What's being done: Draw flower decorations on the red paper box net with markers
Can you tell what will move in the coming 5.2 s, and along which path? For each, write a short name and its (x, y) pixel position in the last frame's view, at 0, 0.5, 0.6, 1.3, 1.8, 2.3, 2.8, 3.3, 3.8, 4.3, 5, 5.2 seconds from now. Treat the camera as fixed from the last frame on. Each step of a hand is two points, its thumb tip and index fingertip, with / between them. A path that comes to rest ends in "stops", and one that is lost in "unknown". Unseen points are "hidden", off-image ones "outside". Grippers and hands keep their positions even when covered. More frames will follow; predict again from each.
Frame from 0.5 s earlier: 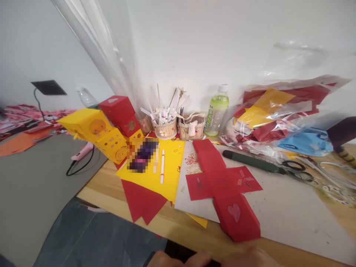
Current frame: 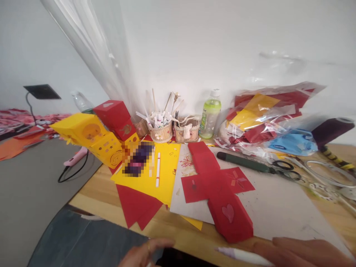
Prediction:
white marker with green band and pink tip: hidden hidden (262, 177) (227, 185) (224, 188) (227, 188) (225, 187) (224, 187) (226, 188) stops

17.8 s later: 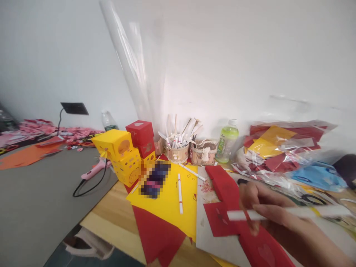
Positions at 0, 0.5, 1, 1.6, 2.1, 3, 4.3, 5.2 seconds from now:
white marker with yellow band and orange tip: (289, 213) (267, 264) (298, 229) (242, 208) (241, 211) stops
right hand: (245, 203)/(255, 214) (230, 234)/(242, 265) (263, 213)/(268, 227) (221, 205)/(233, 210) (221, 209)/(232, 213) stops

